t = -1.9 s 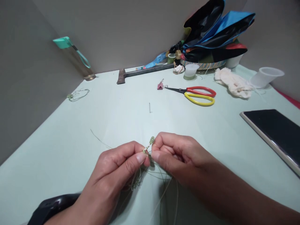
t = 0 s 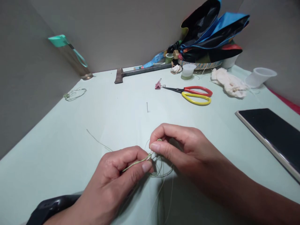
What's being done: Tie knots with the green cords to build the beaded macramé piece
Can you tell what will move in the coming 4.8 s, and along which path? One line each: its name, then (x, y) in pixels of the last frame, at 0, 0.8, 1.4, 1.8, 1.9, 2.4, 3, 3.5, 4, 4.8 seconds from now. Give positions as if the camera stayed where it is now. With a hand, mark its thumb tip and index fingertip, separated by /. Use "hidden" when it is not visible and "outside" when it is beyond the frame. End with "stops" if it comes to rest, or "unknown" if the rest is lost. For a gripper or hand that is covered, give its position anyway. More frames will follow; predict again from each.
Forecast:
left hand: (152, 158)/(146, 183) (153, 150)/(145, 182) (162, 158)/(152, 172) (153, 148)/(149, 168) (145, 142)/(143, 164) (146, 154)/(147, 168) (147, 155)/(146, 175) (149, 157)/(147, 177) (146, 157)/(156, 172) (148, 157)/(151, 175)
right hand: (152, 145)/(155, 157) (149, 150)/(153, 159) (148, 149)/(152, 163) (148, 146)/(152, 157) (150, 144)/(149, 154) (156, 145)/(152, 153) (154, 144)/(149, 140) (145, 147)/(146, 147) (141, 149)/(151, 151) (147, 153)/(159, 162)

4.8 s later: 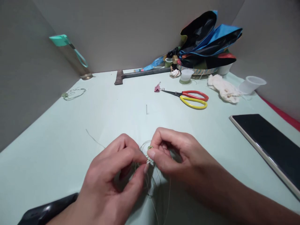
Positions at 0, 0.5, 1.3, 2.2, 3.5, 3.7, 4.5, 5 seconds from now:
green beaded macramé piece with cords: (150, 160) (146, 151) (145, 148) (147, 151) stops
left hand: (147, 158)/(150, 175) (147, 152)/(147, 165) (143, 149)/(147, 160) (143, 148)/(146, 163) (148, 150)/(148, 161) (149, 148)/(150, 160) (147, 154)/(150, 169) (148, 155)/(147, 169)
right hand: (147, 154)/(158, 163) (141, 155)/(151, 154) (143, 162)/(145, 150) (131, 162)/(149, 157) (136, 157)/(153, 154) (135, 157)/(153, 154) (133, 159)/(152, 154) (131, 159)/(152, 155)

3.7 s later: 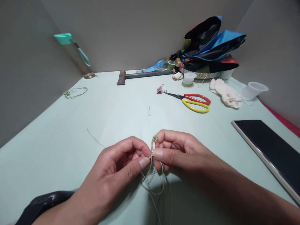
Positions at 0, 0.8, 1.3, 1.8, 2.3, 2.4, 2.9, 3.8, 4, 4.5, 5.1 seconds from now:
green beaded macramé piece with cords: (152, 154) (152, 152) (151, 153) (150, 153) (149, 154) (150, 154) (150, 153) (150, 153) (150, 151) (148, 152) (146, 150)
left hand: (152, 151)/(152, 163) (150, 156)/(153, 172) (150, 158)/(149, 171) (154, 158)/(146, 170) (148, 151)/(145, 162) (148, 151)/(146, 162) (151, 153)/(152, 163) (157, 155)/(148, 161) (157, 156)/(148, 158) (156, 146)/(144, 152) (156, 149)/(140, 150)
right hand: (139, 159)/(156, 157) (137, 161)/(156, 157) (135, 161)/(155, 157) (136, 162)/(155, 157) (138, 159)/(155, 155) (138, 159)/(155, 155) (139, 157)/(156, 155) (140, 160)/(152, 152) (141, 161)/(152, 150) (146, 161)/(151, 151) (156, 152)/(153, 165)

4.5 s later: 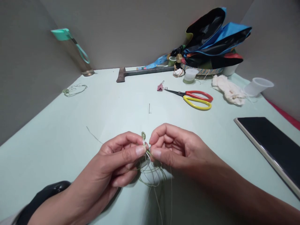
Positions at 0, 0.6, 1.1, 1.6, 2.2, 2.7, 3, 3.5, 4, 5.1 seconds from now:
left hand: (155, 143)/(143, 149) (155, 145)/(139, 147) (157, 148)/(143, 147) (157, 146)/(141, 147) (155, 147)/(139, 145) (153, 146)/(139, 147) (157, 150)/(142, 148) (156, 142)/(142, 148) (157, 148)/(142, 151) (156, 158)/(143, 155)
right hand: (145, 158)/(151, 148) (155, 149)/(152, 162) (159, 153)/(153, 169) (149, 159)/(151, 163) (156, 150)/(156, 156) (157, 159)/(161, 176) (154, 169)/(168, 185) (151, 156)/(146, 159) (145, 161)/(147, 162) (149, 167)/(155, 182)

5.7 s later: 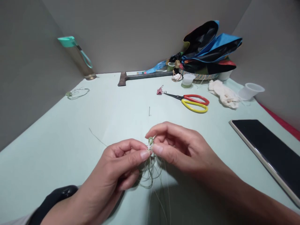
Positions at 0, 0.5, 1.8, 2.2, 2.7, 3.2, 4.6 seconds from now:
green beaded macramé piece with cords: (150, 149) (156, 151) stops
left hand: (163, 152)/(151, 158) (157, 146)/(154, 163) (160, 147)/(158, 158) (157, 154)/(159, 162) (160, 155)/(158, 165) (155, 150)/(151, 165) (157, 147)/(154, 163)
right hand: (146, 149)/(145, 145) (144, 146)/(156, 149) (143, 145)/(156, 152) (143, 147)/(156, 155) (144, 147)/(157, 149) (142, 148)/(156, 150) (140, 145)/(156, 153)

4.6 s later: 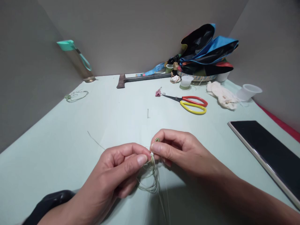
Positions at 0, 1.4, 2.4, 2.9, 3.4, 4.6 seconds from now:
left hand: (155, 150)/(152, 167) (159, 160)/(151, 175) (159, 158)/(154, 168) (157, 157)/(150, 170) (149, 155)/(146, 164) (148, 155)/(152, 168)
right hand: (137, 149)/(154, 156) (135, 160)/(154, 158) (139, 155)/(153, 155) (138, 153)/(150, 156) (135, 166)/(149, 155) (139, 162)/(154, 158)

